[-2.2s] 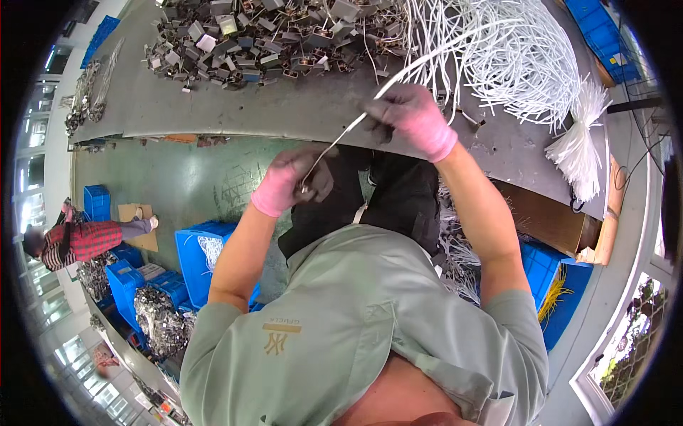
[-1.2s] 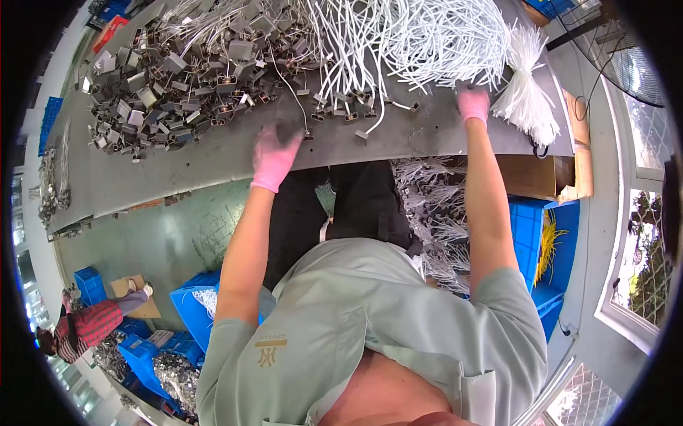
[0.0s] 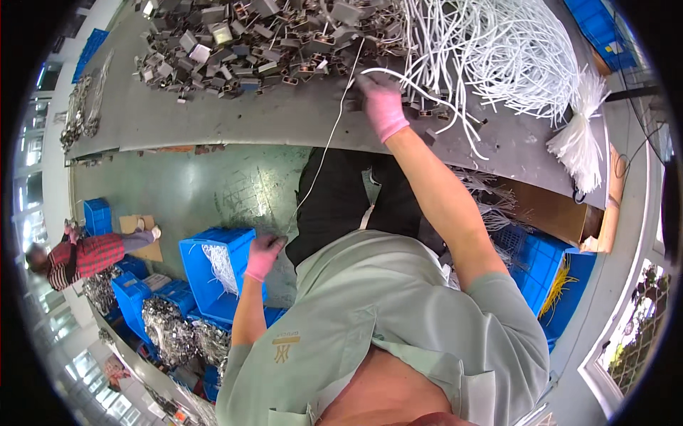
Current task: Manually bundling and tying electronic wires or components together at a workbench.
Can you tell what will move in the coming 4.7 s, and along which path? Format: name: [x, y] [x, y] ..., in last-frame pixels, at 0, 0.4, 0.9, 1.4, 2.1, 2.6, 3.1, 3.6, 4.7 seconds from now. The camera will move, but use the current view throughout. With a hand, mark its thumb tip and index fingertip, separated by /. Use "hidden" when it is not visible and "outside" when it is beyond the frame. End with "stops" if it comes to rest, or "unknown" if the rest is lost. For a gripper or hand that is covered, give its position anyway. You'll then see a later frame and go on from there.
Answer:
metal component with wire lead: [329, 144] [322, 157] [334, 145] [350, 145] [384, 50] hidden hidden hidden hidden
white sleeve tube: [432, 98] [430, 91] [390, 55] [387, 80] [385, 51] hidden hidden hidden hidden
left hand: [285, 241]/[279, 249] [268, 244]/[262, 256] [294, 211]/[288, 228] [329, 175]/[325, 191] [391, 88]/[379, 73] [421, 121]/[414, 110] [407, 99]/[387, 73] [429, 80]/[431, 57] [273, 233]/[272, 244]
right hand: [358, 77]/[353, 76] [383, 58]/[377, 61] [365, 96]/[362, 96] [349, 139]/[353, 147] [430, 123]/[435, 118] [444, 112]/[442, 99] [443, 111]/[434, 112] [461, 119]/[448, 119] [382, 78]/[375, 76]

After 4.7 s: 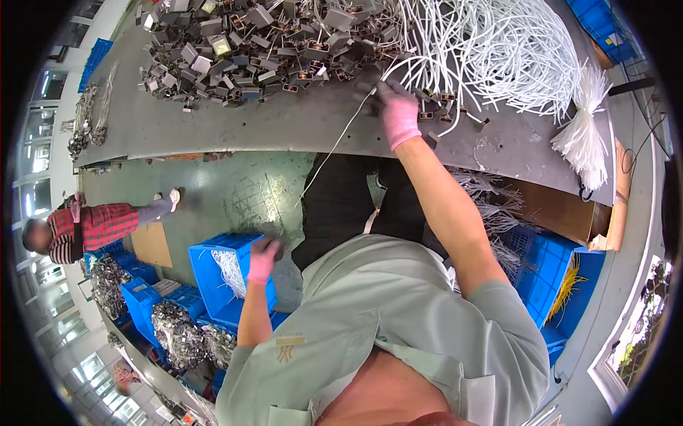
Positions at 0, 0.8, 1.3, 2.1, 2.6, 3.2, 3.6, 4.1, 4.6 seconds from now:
metal component with wire lead: [327, 158] [341, 137] hidden hidden hidden hidden hidden hidden hidden
white sleeve tube: [425, 58] [395, 69] hidden hidden hidden hidden hidden hidden hidden
handful of white sleeve tubes: hidden hidden hidden hidden [505, 144] [459, 113] [410, 75] [420, 60] [401, 53]
metal component with wire lead: hidden hidden hidden hidden hidden hidden [339, 113] [314, 162] [323, 155]
left hand: [279, 240]/[278, 250] [304, 207]/[299, 197] [381, 105]/[366, 80] [346, 145]/[347, 134] [368, 88]/[355, 59] [370, 76]/[363, 69] [301, 183]/[304, 186] [257, 249]/[259, 258] [273, 223]/[277, 234]
right hand: [379, 83]/[372, 81] [371, 102]/[372, 105] [477, 85]/[480, 85] [528, 112]/[528, 113] [482, 176]/[478, 172] [417, 140]/[408, 137] [364, 104]/[355, 92] [384, 64]/[378, 62] [373, 90]/[367, 88]

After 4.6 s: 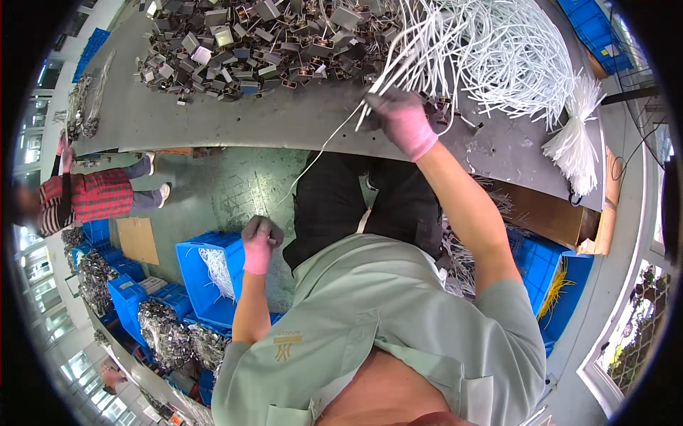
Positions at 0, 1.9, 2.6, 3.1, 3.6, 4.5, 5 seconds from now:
handful of white sleeve tubes: [403, 55] [415, 99] [439, 81] [350, 69] [338, 72] [469, 126] [435, 98]
metal component with wire lead: hidden [348, 136] [323, 166] [333, 154] [358, 123] hidden hidden
metal component with wire lead: hidden hidden hidden hidden hidden [380, 70] [329, 158]
left hand: [265, 219]/[269, 231] [289, 205]/[291, 218] [256, 247]/[259, 262] [287, 212]/[290, 229] [321, 161]/[314, 138] [361, 95]/[354, 92] [263, 244]/[265, 258]
right hand: [374, 90]/[368, 88] [373, 135]/[371, 133] [402, 79]/[392, 78] [351, 137]/[355, 135] [339, 143]/[343, 152] [390, 106]/[377, 106] [372, 96]/[368, 102]

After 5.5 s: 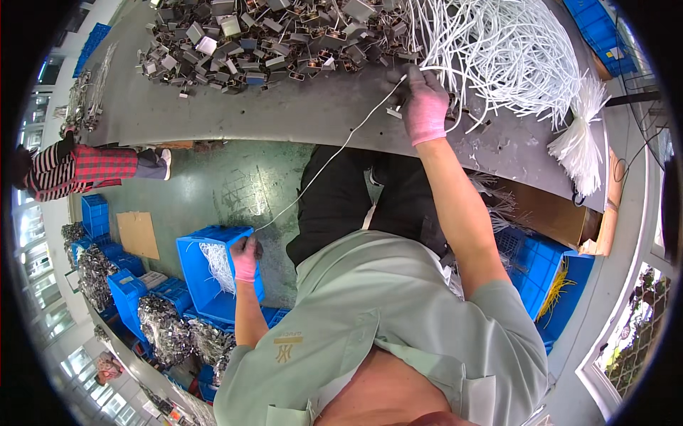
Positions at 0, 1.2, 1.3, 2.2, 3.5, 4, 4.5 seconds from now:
bundle of white-sleeved wire components: [440, 51] [440, 51] [440, 51] [443, 73] [417, 67] [417, 83] [590, 56]
left hand: [253, 234]/[255, 250] [399, 99]/[394, 85] [421, 83]/[410, 64] [426, 80]/[414, 79] [397, 99]/[394, 90] [366, 140]/[375, 91] [546, 77]/outside
right hand: [413, 66]/[402, 68] [416, 96]/[416, 105] [457, 79]/[455, 87] [439, 85]/[448, 88] [426, 88]/[432, 74] [432, 84]/[429, 54] unknown

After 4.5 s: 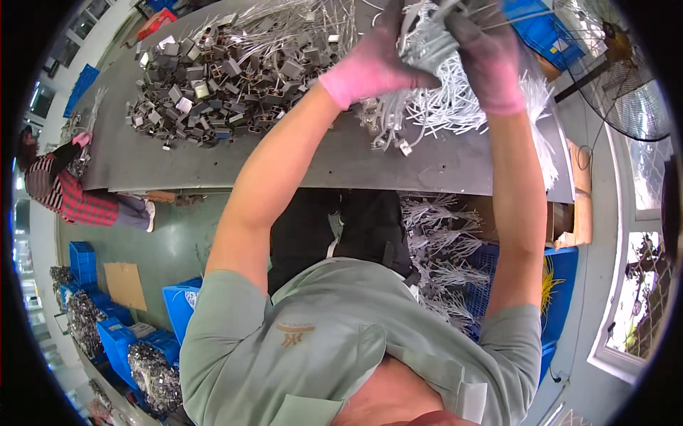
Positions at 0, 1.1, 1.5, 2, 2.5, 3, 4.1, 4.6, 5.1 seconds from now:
bundle of white-sleeved wire components: [427, 48] [396, 66] [395, 62] [401, 60] [402, 61] [412, 51] [408, 48] [403, 60] [408, 58]
white cable tie: hidden hidden hidden hidden hidden [350, 30] hidden [332, 30] [376, 37]
left hand: [440, 85]/outside [431, 14]/[428, 10] [418, 15]/[423, 19] [427, 24]/[427, 28] [433, 39]/[434, 33] [432, 50]/[437, 39] [390, 18]/[396, 16] [387, 22]/[388, 17] [395, 28]/[387, 16]
right hand: [473, 36]/outside [566, 100]/[567, 86] [523, 146]/[520, 158] [519, 147]/[519, 149] [512, 15]/[508, 15] [528, 132]/[517, 129] outside [405, 27]/[397, 9] [413, 21]/[405, 0]

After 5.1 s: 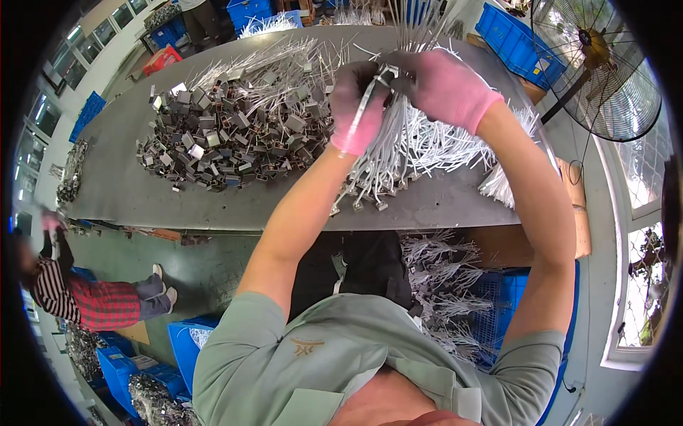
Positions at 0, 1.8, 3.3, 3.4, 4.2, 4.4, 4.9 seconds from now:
bundle of white-sleeved wire components: [397, 112] [379, 110] hidden [531, 379] outside outside hidden
white cable tie: [368, 94] [353, 100] hidden hidden hidden hidden hidden
left hand: [385, 83]/[378, 72] [372, 96]/[360, 81] [356, 218]/[360, 218] [365, 224]/[368, 223] [395, 240]/[393, 237] [390, 231]/[388, 228] [359, 240]/[354, 235]
right hand: [398, 79]/[391, 58] [414, 119]/[407, 108] unknown

